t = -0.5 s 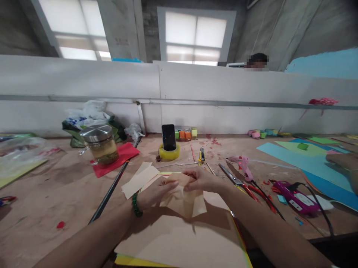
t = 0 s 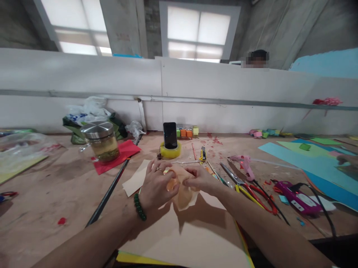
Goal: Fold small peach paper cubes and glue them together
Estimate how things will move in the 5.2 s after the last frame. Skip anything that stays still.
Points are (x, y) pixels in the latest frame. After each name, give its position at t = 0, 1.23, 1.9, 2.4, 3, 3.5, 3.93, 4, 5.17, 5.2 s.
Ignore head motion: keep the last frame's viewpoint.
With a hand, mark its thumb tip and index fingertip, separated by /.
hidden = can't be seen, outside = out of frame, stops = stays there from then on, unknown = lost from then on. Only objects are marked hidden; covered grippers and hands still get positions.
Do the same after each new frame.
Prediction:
creased peach origami paper: (182, 188) (181, 169) (179, 193) (175, 195) (176, 203) (178, 205) (177, 194) (176, 194) (177, 209) (178, 209)
left hand: (176, 182)/(175, 180) (173, 166)/(176, 167) (172, 193)/(167, 196) unknown
right hand: (184, 184)/(179, 179) (185, 174)/(187, 172) (188, 184)/(191, 181) (189, 185)/(190, 187) (184, 187)/(178, 188) (183, 191)/(182, 190) (187, 182)/(189, 186) (187, 182)/(190, 187) (186, 182)/(176, 173) (185, 182)/(176, 172)

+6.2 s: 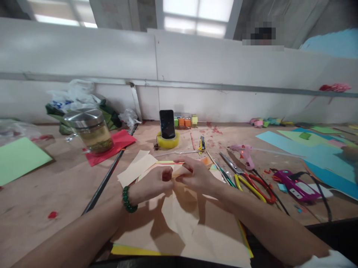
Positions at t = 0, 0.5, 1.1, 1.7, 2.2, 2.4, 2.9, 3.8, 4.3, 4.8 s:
creased peach origami paper: (181, 205) (179, 210) (179, 214) (178, 193) (173, 181) (172, 185) (177, 194) (181, 196) (180, 199) (178, 202)
left hand: (175, 185)/(176, 184) (174, 187)/(172, 191) (174, 190)/(170, 193) (168, 182)/(170, 183) (163, 171)/(168, 168) (164, 172)/(162, 173) (167, 178)/(168, 180) (170, 177)/(166, 183) unknown
right hand: (178, 179)/(172, 162) (177, 182)/(168, 169) (176, 183)/(167, 167) (180, 162)/(181, 154) (180, 168)/(180, 167) (179, 169)/(179, 169) (177, 175)/(177, 177) (180, 177)/(175, 180) (181, 178)/(177, 181) (176, 176)/(176, 179)

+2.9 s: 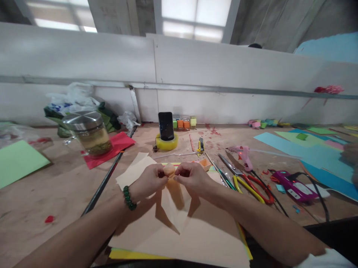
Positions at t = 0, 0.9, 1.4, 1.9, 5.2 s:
creased peach origami paper: (176, 197) (180, 199) (179, 201) (177, 205) (178, 184)
right hand: (176, 177)/(176, 179) (179, 179)/(173, 182) (180, 180)/(176, 183) (175, 178)/(175, 181) (183, 171)/(176, 166)

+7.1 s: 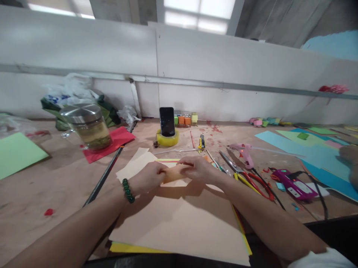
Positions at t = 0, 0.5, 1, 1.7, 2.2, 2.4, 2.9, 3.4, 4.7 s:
creased peach origami paper: (175, 176) (175, 180) (177, 181) (175, 180) (179, 174) (183, 176) (184, 179) (178, 171) (179, 179)
left hand: (163, 178)/(167, 183) (167, 174)/(170, 183) (165, 172)/(166, 173) (165, 175)/(165, 175) (169, 170)/(172, 176) (173, 175)/(177, 177) (175, 174)/(177, 180) (167, 167)/(169, 174) (163, 174)/(168, 173)
right hand: (184, 171)/(176, 170) (183, 174)/(176, 175) (184, 174)/(177, 178) (187, 174)/(181, 175) (185, 165)/(183, 168) (182, 171)/(181, 173) (180, 170)/(178, 173) (181, 166)/(179, 168) (182, 171)/(180, 174)

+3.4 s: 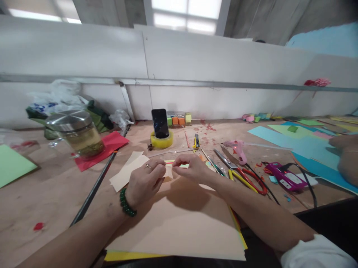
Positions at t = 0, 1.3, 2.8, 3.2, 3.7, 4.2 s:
creased peach origami paper: (172, 173) (173, 181) (171, 177) (171, 172) (174, 176) (172, 176)
left hand: (161, 170)/(163, 177) (158, 177)/(163, 176) (174, 173)/(174, 173) (172, 170)/(171, 176) (170, 175)/(170, 181) (162, 158)/(175, 165)
right hand: (176, 168)/(173, 170) (176, 172)/(174, 175) (172, 169)/(171, 172) (172, 168)/(174, 164) (173, 172)/(178, 175) (179, 166)/(174, 151)

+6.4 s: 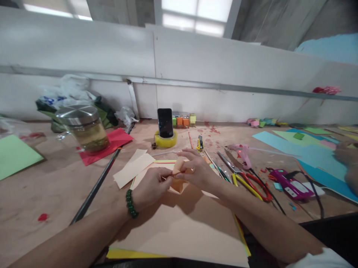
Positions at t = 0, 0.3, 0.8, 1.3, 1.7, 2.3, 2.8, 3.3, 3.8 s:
left hand: (173, 177)/(174, 187) (179, 178)/(179, 185) (177, 180)/(178, 183) (181, 178)/(180, 184) (182, 180)/(181, 184) (181, 182)/(180, 184) (172, 182)/(175, 186) (169, 184)/(172, 189) (168, 184)/(170, 188)
right hand: (176, 176)/(180, 176) (176, 174)/(182, 178) (177, 174)/(183, 179) (176, 173)/(181, 178) (177, 173)/(181, 180) (178, 173)/(182, 182) (176, 175)/(176, 180) (176, 180)/(176, 182) (178, 178)/(178, 180)

